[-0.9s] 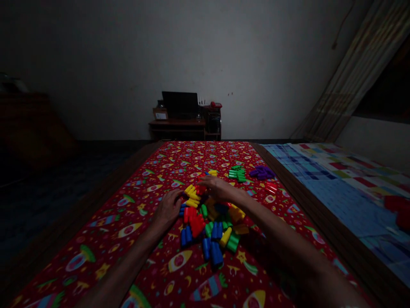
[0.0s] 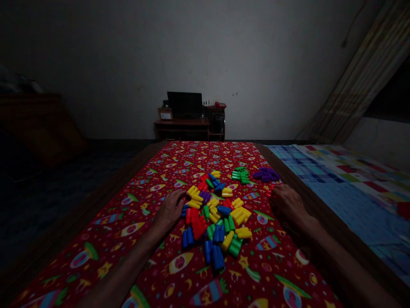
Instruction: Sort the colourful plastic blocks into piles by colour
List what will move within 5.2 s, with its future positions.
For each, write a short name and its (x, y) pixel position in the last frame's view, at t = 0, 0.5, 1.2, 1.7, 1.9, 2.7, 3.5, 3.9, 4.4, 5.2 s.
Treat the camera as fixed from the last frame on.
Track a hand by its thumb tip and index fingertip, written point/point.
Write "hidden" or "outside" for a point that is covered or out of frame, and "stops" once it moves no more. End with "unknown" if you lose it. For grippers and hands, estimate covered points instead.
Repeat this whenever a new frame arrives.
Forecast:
red plastic block: (202, 186) (202, 186) (259, 184) (275, 193) hidden hidden hidden hidden hidden hidden
red plastic block: (204, 178) (204, 178) (204, 178) (204, 178) (204, 178) (204, 172) (283, 194) hidden hidden hidden
red plastic block: (226, 204) (226, 204) (226, 204) (226, 204) (226, 204) (226, 204) (226, 204) (226, 204) (230, 201) (270, 187)
right hand: (274, 197)/(273, 198) (216, 186)/(207, 187) (258, 191)/(257, 183) (282, 197)/(282, 191) (262, 184)/(258, 183) (203, 179)/(199, 167) (285, 186)/(280, 182) (257, 188)/(251, 187) (234, 198)/(229, 192) (270, 192)/(266, 191)

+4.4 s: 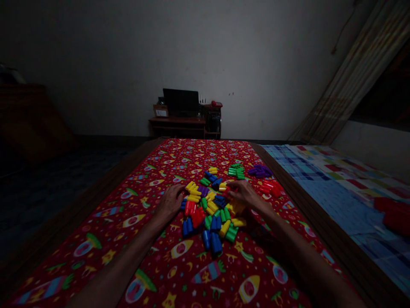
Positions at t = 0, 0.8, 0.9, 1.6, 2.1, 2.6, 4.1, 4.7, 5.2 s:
red plastic block: (226, 194) (263, 182) hidden hidden hidden hidden hidden hidden hidden
yellow plastic block: (233, 197) (233, 197) (233, 197) (240, 189) (239, 188) hidden hidden hidden hidden
yellow plastic block: (237, 207) (237, 207) (237, 207) (237, 207) (238, 204) (240, 195) (236, 193) stops
right hand: (230, 192)/(225, 187) (263, 186)/(259, 186) (253, 187)/(249, 188) (246, 187)/(242, 186) (242, 204)/(236, 201) (236, 195)/(232, 193) (250, 186)/(242, 183) (240, 188)/(237, 190) (235, 222)/(234, 223)

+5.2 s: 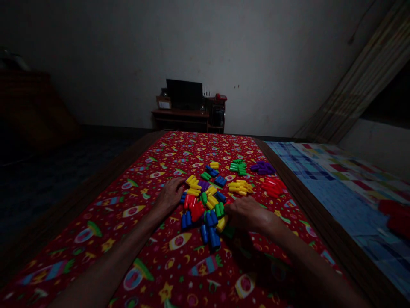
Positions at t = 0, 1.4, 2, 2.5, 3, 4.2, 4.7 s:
yellow plastic block: (235, 217) (242, 191) hidden hidden hidden hidden hidden
yellow plastic block: (212, 200) (210, 193) (243, 193) (243, 193) hidden hidden hidden
yellow plastic block: hidden hidden (213, 205) (213, 205) (213, 205) (212, 204) (210, 195)
right hand: (235, 218)/(233, 218) (211, 195)/(205, 191) (242, 181)/(241, 182) (225, 167)/(222, 169) (221, 169)/(217, 170) (212, 198)/(213, 203) (213, 196)/(205, 189)

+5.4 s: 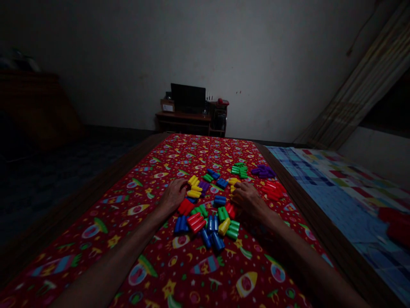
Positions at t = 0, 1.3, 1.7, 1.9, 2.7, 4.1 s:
yellow plastic block: (193, 194) (247, 198) hidden hidden hidden hidden
red plastic block: (231, 210) (231, 210) (231, 210) (231, 210) (228, 213) (274, 195)
yellow plastic block: (224, 227) (224, 227) (224, 227) (224, 227) (222, 234) (209, 239)
left hand: (185, 188)/(189, 184) (184, 188)/(190, 183) (181, 186)/(186, 178) (181, 184)/(184, 177) (180, 181)/(186, 179) (181, 181)/(186, 181)
right hand: (233, 196)/(233, 199) (252, 203)/(251, 194) (209, 178)/(209, 169) (200, 179)/(201, 179) (224, 246)/(225, 216) (277, 191)/(273, 192)

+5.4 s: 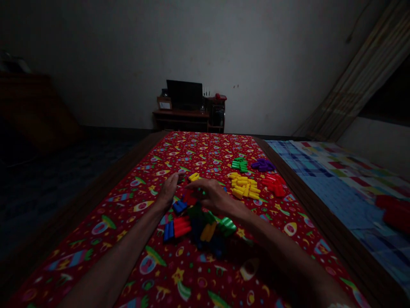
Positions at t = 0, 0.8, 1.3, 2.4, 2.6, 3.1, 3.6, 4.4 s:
red plastic block: (182, 226) (182, 226) hidden (272, 184) hidden hidden hidden hidden
green plastic block: (202, 189) (202, 189) (202, 189) (202, 189) (202, 189) (202, 190) (201, 190) (242, 162)
right hand: (197, 196)/(187, 193) (261, 182)/(256, 183) (180, 237)/(174, 235) (275, 172)/(271, 173) (247, 175)/(243, 178) (196, 194)/(192, 191) (207, 189)/(199, 187) (243, 158)/(241, 158)

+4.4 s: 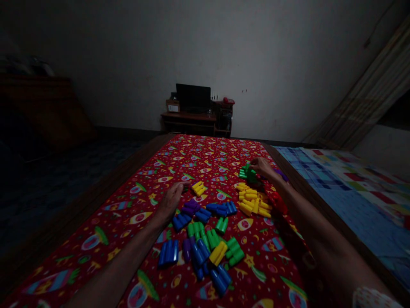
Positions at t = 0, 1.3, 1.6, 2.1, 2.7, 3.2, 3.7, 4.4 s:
green plastic block: (195, 230) hidden (198, 223) (240, 172) (242, 173) stops
purple plastic block: (188, 248) (188, 248) (188, 234) (230, 175) (231, 178) (185, 191) (180, 188) (180, 189)
left hand: (184, 184)/(190, 184) (185, 184)/(191, 183) (184, 184)/(190, 184) (184, 184)/(191, 183) (184, 184)/(191, 184) (195, 191)/(195, 188) (188, 184)/(189, 186) (186, 184)/(188, 190)
right hand: (252, 166)/(250, 166) (198, 233)/(192, 232) (205, 218)/(194, 214) (240, 167)/(237, 166) (237, 177)/(233, 177) (198, 195)/(190, 190) (212, 193)/(215, 194) (213, 203)/(214, 199)

